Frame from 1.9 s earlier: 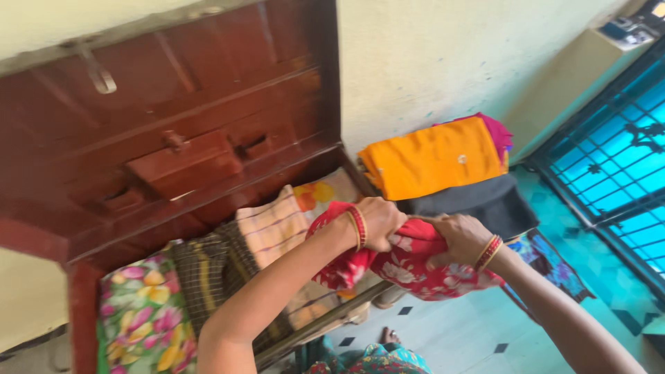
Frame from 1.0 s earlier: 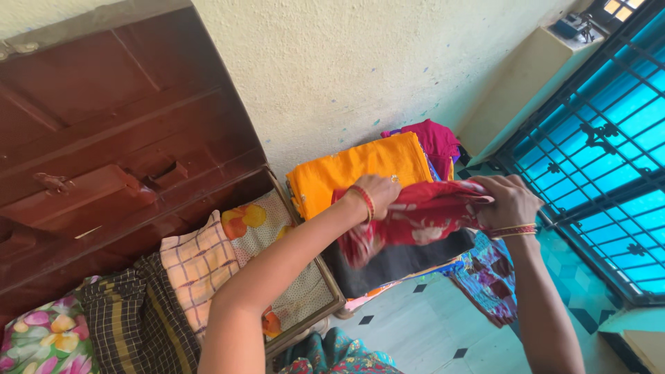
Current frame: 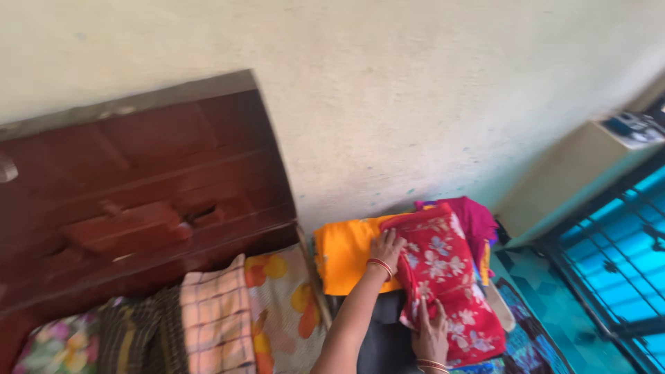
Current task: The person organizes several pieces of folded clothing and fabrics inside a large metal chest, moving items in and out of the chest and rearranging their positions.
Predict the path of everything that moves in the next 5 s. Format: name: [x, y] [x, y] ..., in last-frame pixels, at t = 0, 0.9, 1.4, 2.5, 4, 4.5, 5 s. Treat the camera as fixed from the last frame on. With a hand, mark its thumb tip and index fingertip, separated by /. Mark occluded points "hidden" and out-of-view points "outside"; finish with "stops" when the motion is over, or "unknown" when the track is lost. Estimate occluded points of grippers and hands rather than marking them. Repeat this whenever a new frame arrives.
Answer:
red floral saree: [445, 283] hidden hidden hidden [428, 236] stops
dark checked saree with gold stripes: [143, 337] [143, 337] [159, 366] [165, 370] [363, 282] [436, 301] [414, 309]
left hand: [395, 265]/[402, 242] outside/[168, 372] outside outside [283, 284]/[317, 287] [378, 312]/[377, 294] [367, 326]/[342, 278]
right hand: [416, 330]/[424, 297] [254, 337]/[251, 329] [205, 367]/[215, 335] [199, 346]/[222, 335] [382, 265]/[386, 250] [482, 313]/[472, 303] [449, 314]/[509, 322]

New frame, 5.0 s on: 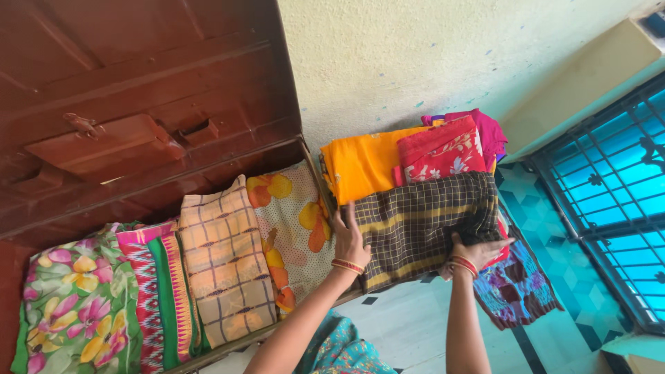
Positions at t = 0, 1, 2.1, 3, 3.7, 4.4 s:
green floral saree: [81, 310] [81, 310] [92, 317] [104, 310] [106, 307] [119, 300]
left hand: [373, 246]/[349, 201] [384, 256]/[387, 232] [151, 321]/[115, 317] [168, 322]/[133, 323] [128, 332]/[108, 337] [131, 324]/[126, 326]
right hand: [453, 232]/[512, 238] [411, 213]/[459, 187] [178, 299]/[174, 276] [137, 286]/[157, 258] [94, 312]/[83, 276] [88, 303]/[100, 278]

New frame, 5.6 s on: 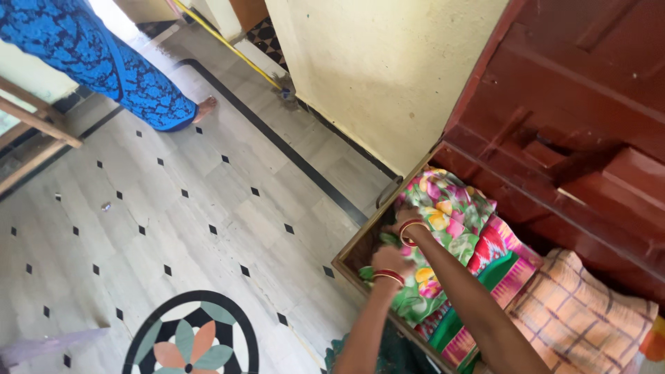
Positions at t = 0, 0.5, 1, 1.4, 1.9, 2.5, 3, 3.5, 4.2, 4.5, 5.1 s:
green floral saree: [436, 237] [442, 233] [613, 325] outside outside outside outside outside stops
green saree with red zigzag border: [488, 286] [488, 286] [488, 286] [488, 286] [488, 286] [488, 286] [488, 286] [488, 286] [488, 286] [489, 304] [493, 309]
left hand: [410, 265]/[397, 262] [467, 318]/[470, 305] outside outside outside outside outside outside [467, 290]/[467, 267] [465, 284]/[455, 255] [482, 312]/[490, 297]
right hand: [384, 231]/[403, 201] [434, 260]/[426, 226] outside outside outside outside outside outside [512, 366]/[548, 336] [513, 368]/[549, 336] [508, 363]/[549, 338]

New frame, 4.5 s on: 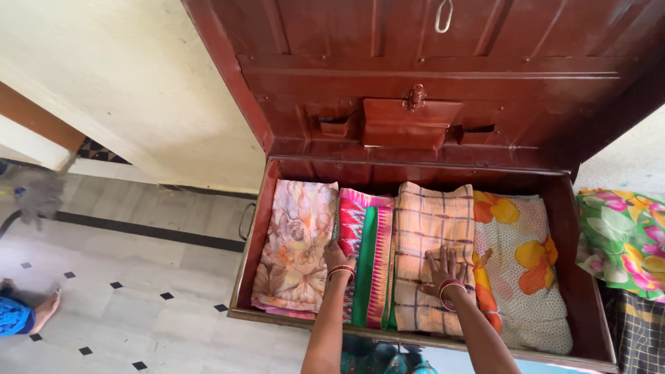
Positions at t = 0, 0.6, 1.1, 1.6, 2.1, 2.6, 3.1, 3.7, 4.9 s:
green saree with red zigzag border: [366, 258] [373, 259] [363, 261] [375, 251] [464, 246] [656, 278] [651, 278] outside outside
left hand: [352, 252]/[333, 235] [378, 265]/[376, 250] [358, 260]/[339, 254] [374, 248]/[377, 227] [436, 221]/[438, 205] [631, 250]/[632, 225] [605, 274]/[571, 228] [558, 275]/[528, 241] [334, 249]/[330, 244]
right hand: [418, 291]/[428, 250] [416, 290]/[431, 251] [412, 290]/[429, 250] [418, 246]/[425, 231] [526, 263]/[475, 244] outside/[663, 290] [662, 324]/outside [664, 298]/outside [420, 283]/[422, 241]

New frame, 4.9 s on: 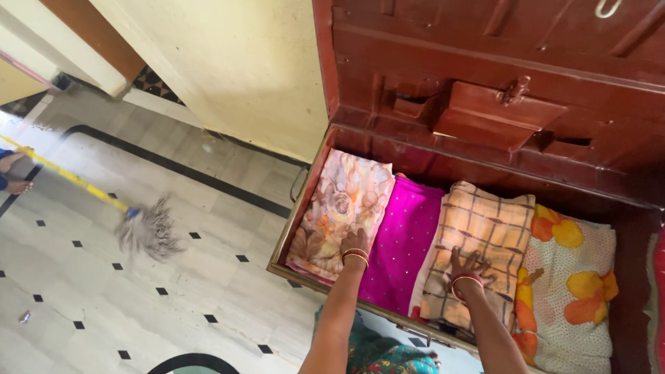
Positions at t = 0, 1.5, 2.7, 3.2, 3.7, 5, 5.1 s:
pale peach floral saree: [341, 216] [337, 223] outside outside outside outside outside
left hand: [363, 237]/[359, 231] [362, 258]/[356, 249] [592, 309]/[582, 297] outside outside [431, 278]/[426, 272] [429, 277]/[426, 271]
right hand: [445, 287]/[454, 245] [391, 231]/[390, 229] outside outside outside [483, 278]/[493, 263] [481, 274]/[486, 257]

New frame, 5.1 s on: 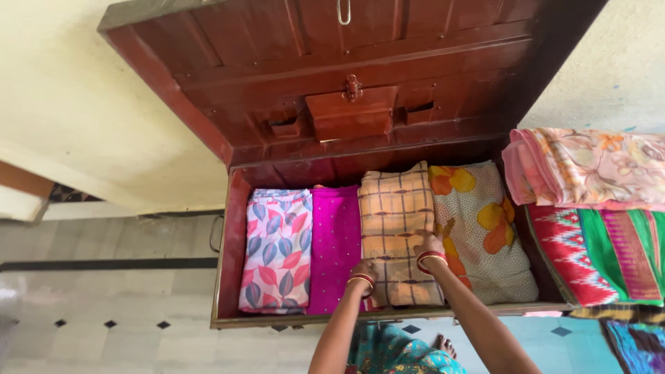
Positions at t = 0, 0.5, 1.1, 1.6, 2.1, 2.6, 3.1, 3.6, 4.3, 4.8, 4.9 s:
peach plaid saree: [400, 236] [395, 228] [395, 221] [386, 221] [378, 224] [497, 183] outside outside outside outside outside
left hand: [377, 265]/[374, 261] [390, 266]/[386, 266] [394, 268]/[389, 271] [405, 237]/[391, 224] [384, 236]/[386, 219] [460, 231]/[486, 208] [633, 234]/outside outside [641, 194]/outside [462, 199]/[465, 190] [433, 221]/[432, 211]
right hand: [415, 245]/[415, 228] [430, 240]/[435, 224] [413, 249]/[438, 225] [395, 257]/[421, 235] [399, 224]/[401, 229] [499, 187]/[508, 171] outside outside [663, 251]/[650, 245] [526, 231]/[519, 227] [482, 236]/[476, 233]

